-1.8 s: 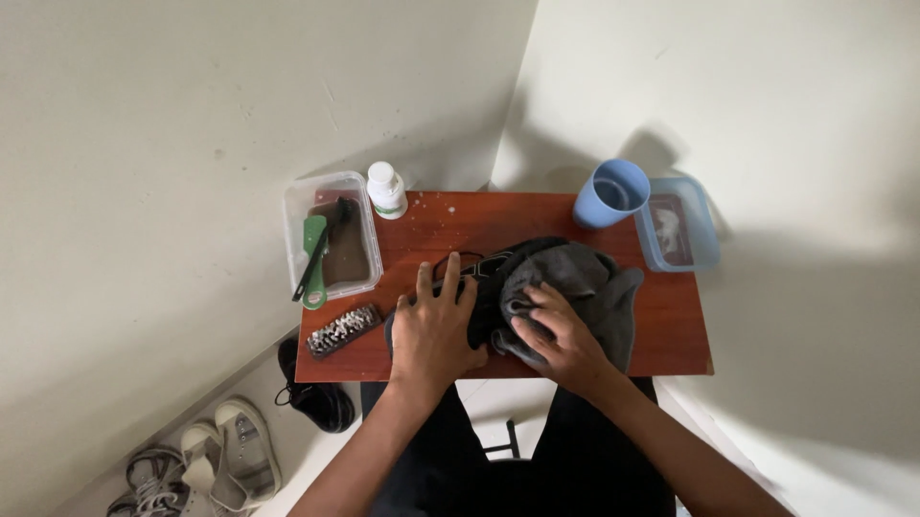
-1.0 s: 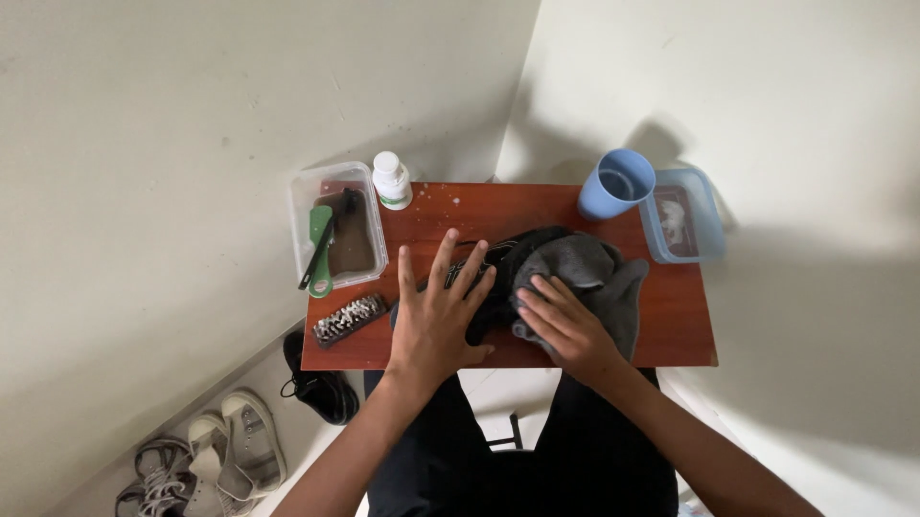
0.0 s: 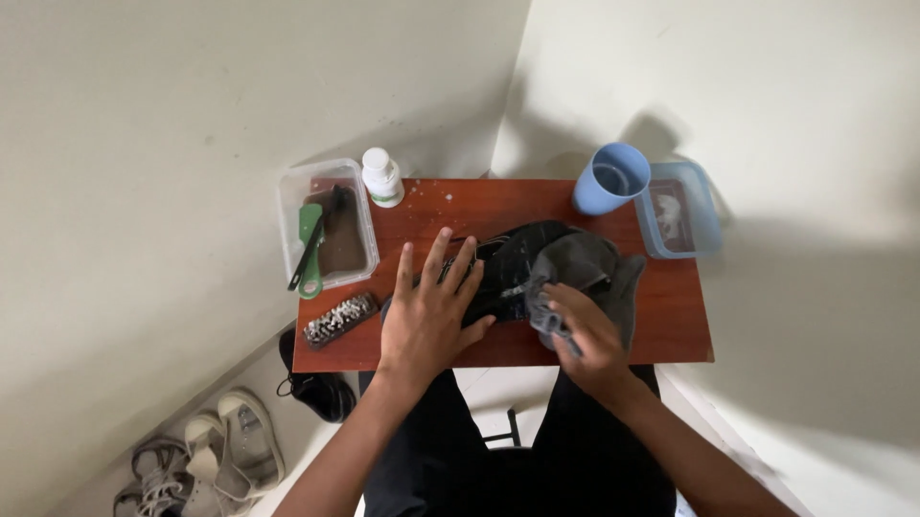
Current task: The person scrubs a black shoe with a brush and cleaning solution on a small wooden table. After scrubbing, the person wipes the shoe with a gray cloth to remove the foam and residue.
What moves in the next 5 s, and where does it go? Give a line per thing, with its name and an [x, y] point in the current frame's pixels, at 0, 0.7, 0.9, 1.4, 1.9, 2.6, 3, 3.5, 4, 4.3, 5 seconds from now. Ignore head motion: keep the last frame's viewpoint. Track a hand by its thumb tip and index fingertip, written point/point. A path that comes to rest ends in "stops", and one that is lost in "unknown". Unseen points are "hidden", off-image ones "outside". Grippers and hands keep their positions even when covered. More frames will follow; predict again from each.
gray cloth: [585, 287] [578, 288] [576, 286] [591, 290] [580, 293] [576, 289] [645, 272] [628, 303] [647, 309] [574, 302] [558, 300]
black shoe: [493, 279] [488, 279] [488, 274] [492, 281] [488, 283] [484, 281] [486, 284] [486, 287] [488, 286] [484, 284] [466, 287]
left hand: [495, 322]/[480, 265] [487, 327]/[477, 269] [488, 325]/[477, 266] [463, 347]/[478, 266] [468, 358]/[471, 281] [465, 349]/[469, 271] [471, 347]/[469, 269] [473, 347]/[465, 273] [473, 343]/[468, 272] [477, 347]/[465, 271] [481, 353]/[462, 271]
right hand: [551, 324]/[548, 299] [538, 326]/[530, 309] [514, 326]/[506, 302] [584, 310]/[584, 281] [520, 317]/[507, 296] [514, 324]/[501, 299] [706, 249]/[705, 231] [682, 322]/[690, 286] [594, 273]/[603, 267] [567, 302]/[571, 293] [493, 341]/[475, 288]

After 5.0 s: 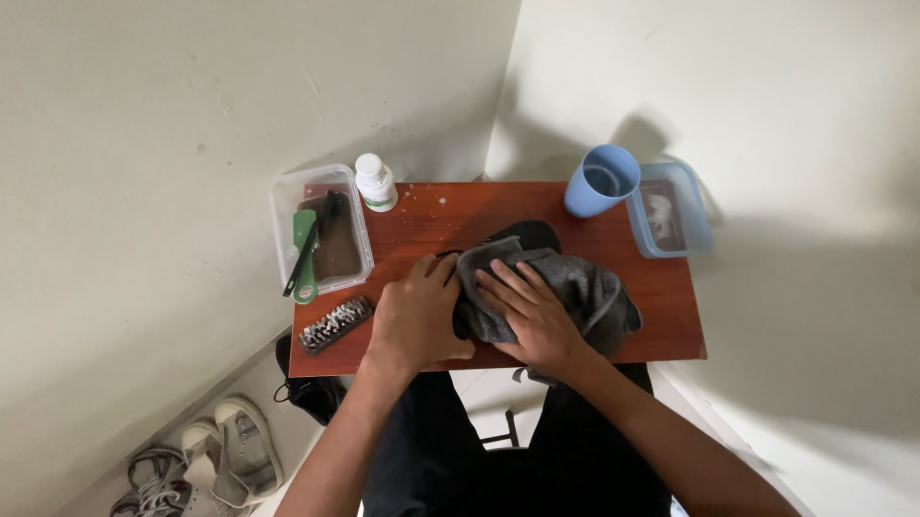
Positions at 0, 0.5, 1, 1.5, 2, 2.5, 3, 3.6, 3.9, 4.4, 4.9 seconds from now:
gray cloth: [553, 299] [566, 300] [562, 298] [571, 300] [569, 296] [547, 295] [555, 294] [563, 293] [568, 293] [575, 295] [562, 283]
right hand: [490, 341]/[471, 288] [519, 350]/[518, 301] [492, 341]/[498, 277] [528, 339]/[513, 300] [513, 315]/[535, 263] [541, 299]/[531, 256] [504, 292]/[494, 276] [509, 308]/[503, 285] [536, 294]/[526, 259] [562, 293]/[550, 252] [525, 286]/[507, 261]

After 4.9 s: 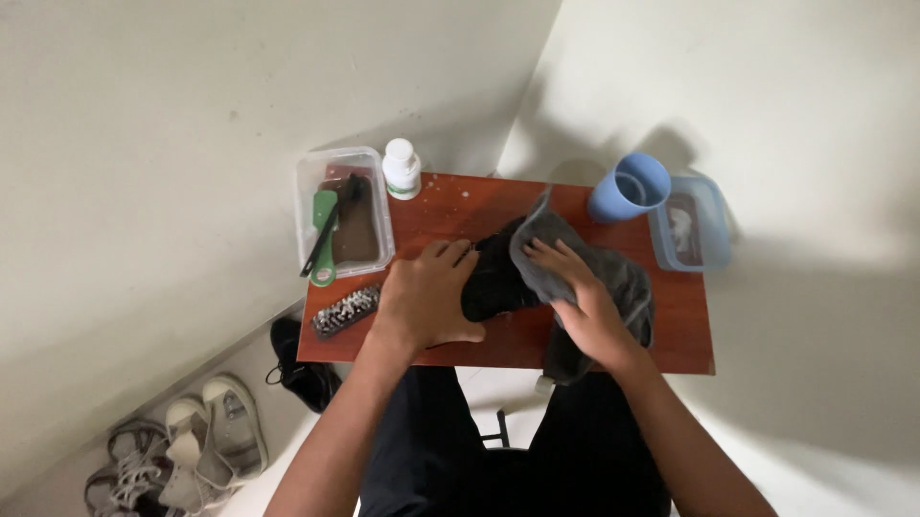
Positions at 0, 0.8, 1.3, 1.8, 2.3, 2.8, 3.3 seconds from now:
gray cloth: [585, 284] [571, 291] [579, 291] [595, 306] [595, 310] [584, 305] [580, 309]
right hand: [547, 285]/[530, 258] [517, 335]/[502, 299] [519, 291]/[501, 253] [606, 338]/[592, 304] [572, 335]/[556, 311] [548, 324]/[535, 295] [519, 333]/[504, 291]

